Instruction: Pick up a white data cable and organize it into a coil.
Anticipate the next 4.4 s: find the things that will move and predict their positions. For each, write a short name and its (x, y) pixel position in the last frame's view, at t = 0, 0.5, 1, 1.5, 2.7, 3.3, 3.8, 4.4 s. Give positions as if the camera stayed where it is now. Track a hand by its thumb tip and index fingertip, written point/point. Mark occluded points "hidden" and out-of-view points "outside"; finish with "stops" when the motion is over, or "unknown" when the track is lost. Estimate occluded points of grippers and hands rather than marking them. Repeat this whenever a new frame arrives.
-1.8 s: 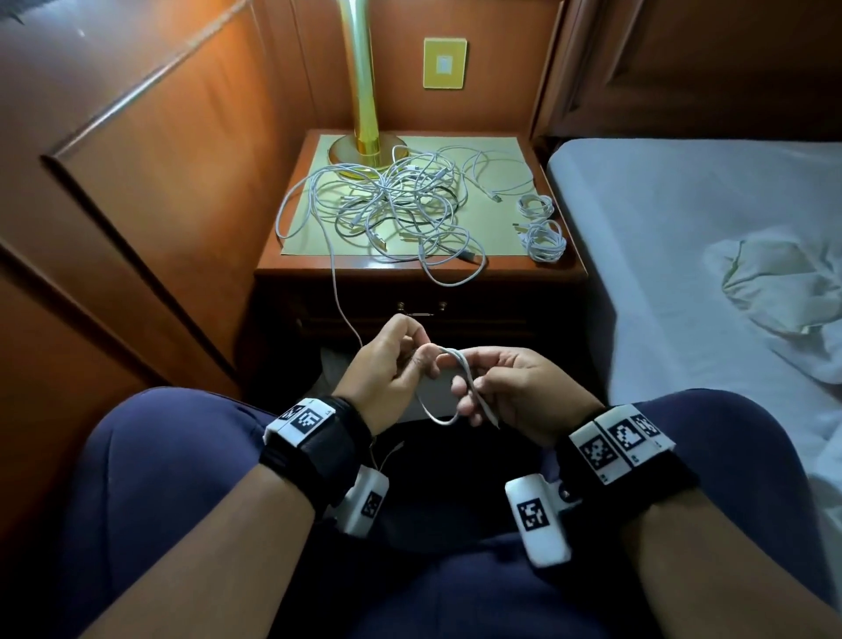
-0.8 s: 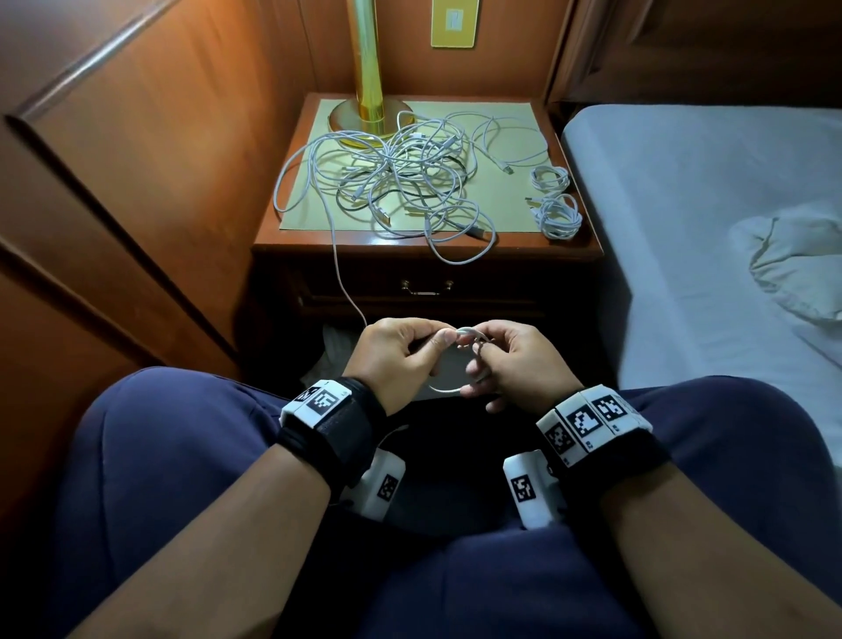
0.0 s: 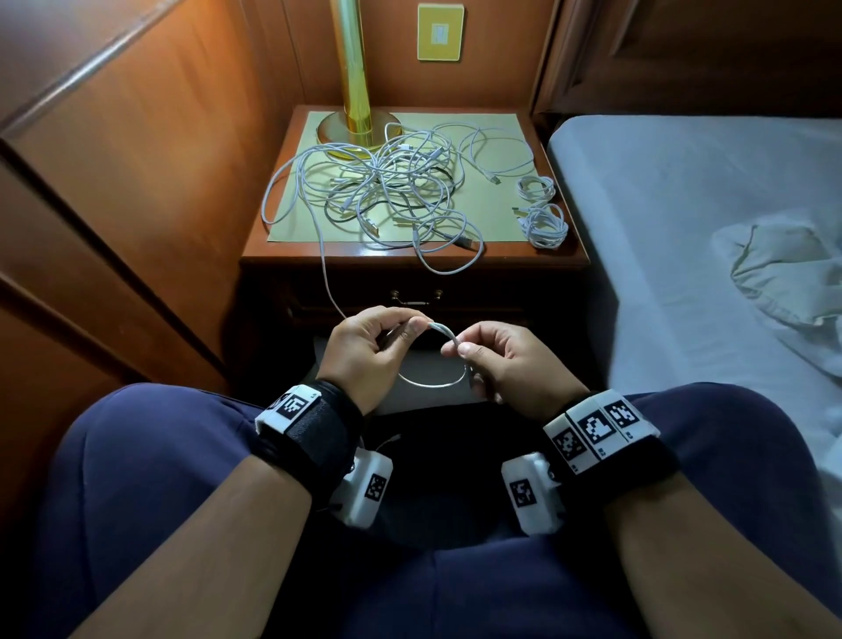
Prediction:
white data cable: (434, 353) (495, 290) (486, 297) (451, 353) (443, 339) (469, 322) (479, 305) (451, 327)
left hand: (419, 320)/(425, 321) (394, 308)/(395, 303) (434, 352)/(431, 355) (423, 330)/(427, 323) (447, 344)/(433, 319) (418, 315)/(410, 329) (387, 300)/(381, 311) (437, 362)/(444, 354)
right hand: (458, 344)/(450, 353) (533, 285)/(514, 291) (504, 301)/(488, 319) (466, 338)/(460, 360) (470, 320)/(466, 345) (515, 297)/(503, 318) (516, 290)/(511, 312) (468, 329)/(468, 348)

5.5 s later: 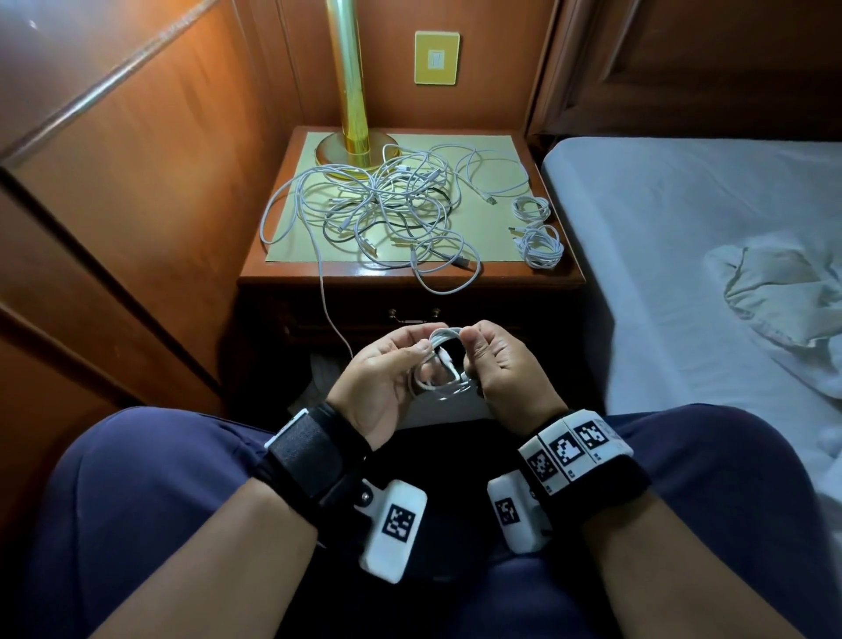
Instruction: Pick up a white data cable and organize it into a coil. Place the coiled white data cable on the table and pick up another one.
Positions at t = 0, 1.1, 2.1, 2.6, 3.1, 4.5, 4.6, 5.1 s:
white data cable: (443, 360) (438, 363) (446, 337) (440, 352) (441, 349) (566, 165) (560, 168) (549, 162)
left hand: (431, 347)/(445, 333) (410, 377)/(389, 380) (444, 347)/(442, 350) (436, 360)/(443, 365) (452, 372)/(428, 364) (500, 197)/(495, 199) (490, 208)/(495, 206) (478, 204)/(487, 204)
right hand: (463, 331)/(464, 363) (454, 337)/(466, 349) (483, 316)/(473, 346) (472, 321)/(464, 357) (470, 324)/(458, 345) (580, 162)/(585, 168) (575, 159)/(585, 163) (567, 147)/(575, 149)

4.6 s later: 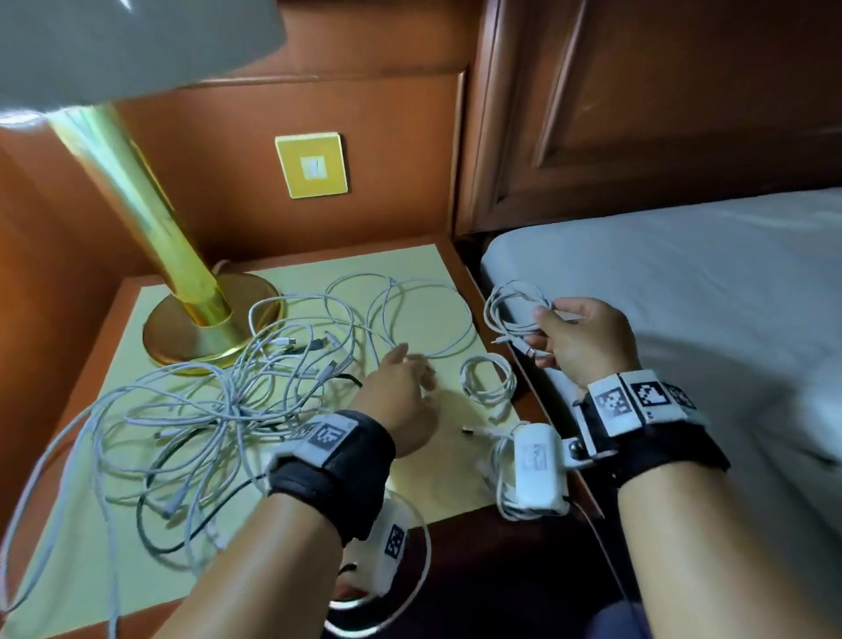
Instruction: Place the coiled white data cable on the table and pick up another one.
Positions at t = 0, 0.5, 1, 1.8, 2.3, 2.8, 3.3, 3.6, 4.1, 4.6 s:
white data cable: (517, 312) (498, 303) (473, 305) (432, 346) stops
white data cable: (410, 316) (401, 322) (370, 270) (393, 268) (395, 320) (326, 465) (341, 403) (379, 382) (514, 325) (498, 334)
left hand: (427, 397)/(435, 384) (408, 388)/(422, 386) (361, 287)/(363, 299) (327, 347)/(349, 337) (325, 377)/(343, 382) (228, 494)/(252, 498) (320, 509)/(281, 425) (370, 537)/(288, 428) (331, 594)/(345, 485) (297, 505)/(289, 472)
right hand: (538, 305)/(550, 301) (522, 286)/(532, 284) (487, 290)/(493, 293) (483, 302)/(474, 283) (476, 349)/(497, 354) (322, 515)/(343, 422) (359, 377)/(330, 397) (393, 340)/(367, 350) (498, 318)/(432, 332) (447, 346)/(426, 345)

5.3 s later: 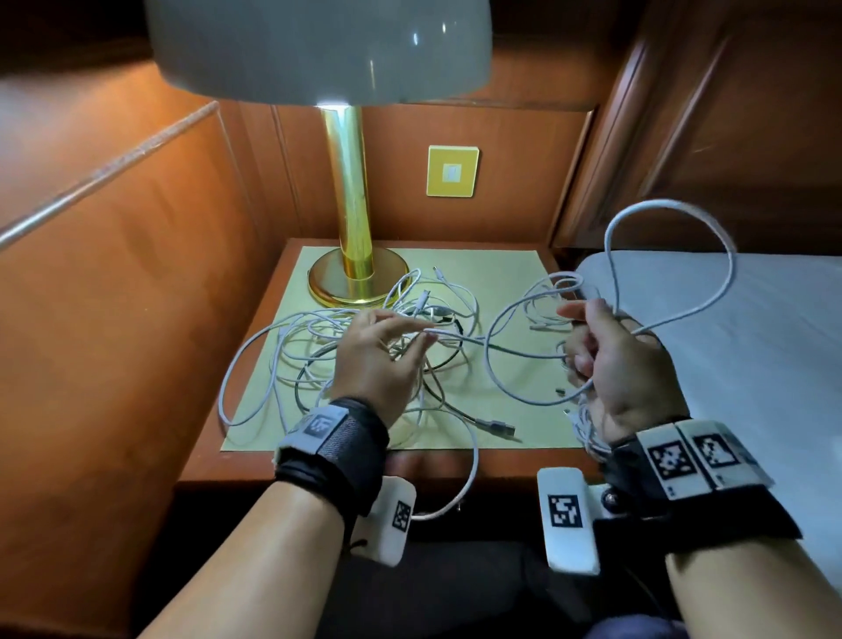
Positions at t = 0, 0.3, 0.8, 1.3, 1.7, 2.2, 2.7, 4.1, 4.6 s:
white data cable: (592, 316) (566, 353) (575, 351) (551, 370) (492, 357) (500, 329) (586, 278) (550, 589) outside
left hand: (433, 332)/(432, 326) (423, 304)/(423, 306) (435, 340)/(465, 333) (449, 394)/(459, 412) (437, 392)/(434, 395) (439, 387)/(417, 356) (443, 342)/(429, 355) (372, 530)/(399, 542) outside
right hand: (594, 297)/(557, 314) (550, 308)/(538, 310) (556, 295)/(585, 258) (537, 315)/(525, 315) (493, 361)/(471, 342) (480, 303)/(484, 319) (606, 239)/(590, 247) (537, 540)/(532, 559) outside

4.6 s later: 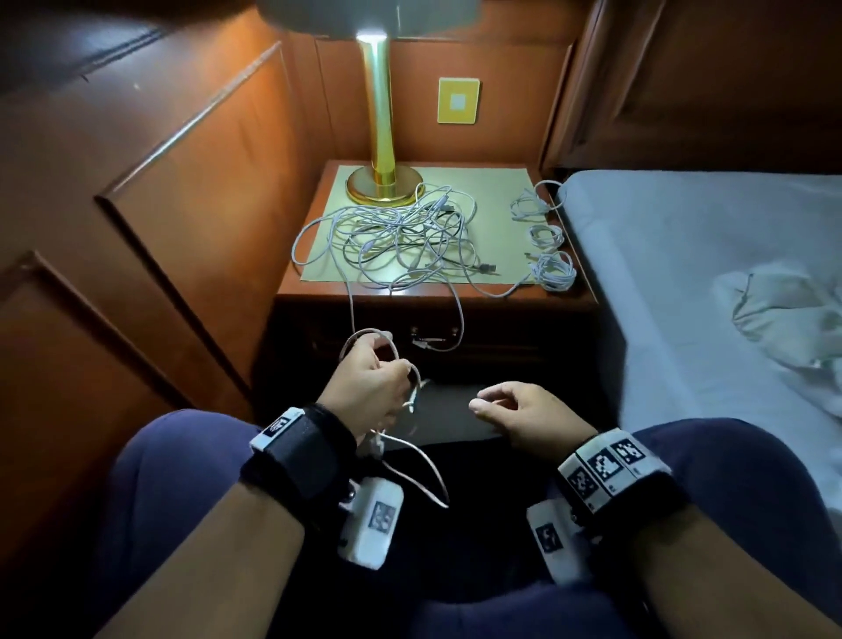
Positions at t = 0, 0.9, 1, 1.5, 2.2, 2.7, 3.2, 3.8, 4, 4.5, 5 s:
white data cable: (401, 402) (455, 410) (454, 366) (483, 384) (459, 386) (458, 385) (466, 383) (463, 385) (505, 343) (516, 324) (491, 368)
left hand: (404, 364)/(399, 340) (442, 358)/(443, 398) (444, 360)/(428, 401) (453, 391)/(453, 396) (439, 356)/(449, 374) (447, 359)/(454, 373) (454, 369)/(464, 363) (447, 363)/(450, 364) (459, 408)/(455, 412) (316, 294)/(310, 309) (457, 381)/(453, 349)
right hand: (468, 401)/(473, 403) (479, 372)/(480, 380) (527, 340)/(525, 349) (514, 348)/(502, 352) (471, 394)/(463, 382) (468, 385)/(476, 383) (480, 381)/(495, 388) (488, 364)/(481, 388) (553, 318)/(558, 334) (686, 323)/(679, 324) (525, 341)/(521, 359)

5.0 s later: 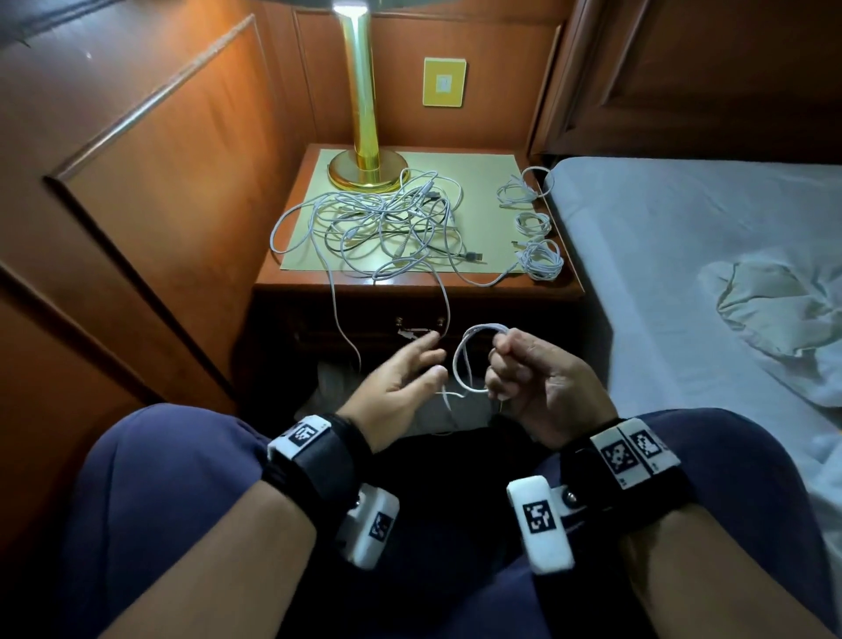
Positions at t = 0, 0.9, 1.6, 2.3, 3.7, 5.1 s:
white data cable: (476, 360) (492, 361) (521, 368) (476, 375) (540, 330) (536, 318)
left hand: (441, 374)/(437, 340) (458, 398)/(457, 399) (468, 409)/(450, 456) (455, 388)/(416, 340) (366, 364)/(358, 345) (383, 334)/(393, 327)
right hand: (510, 333)/(506, 351) (501, 337)/(489, 356) (578, 293)/(579, 326) (524, 327)/(545, 365) (625, 288)/(621, 321) (602, 302)/(596, 314)

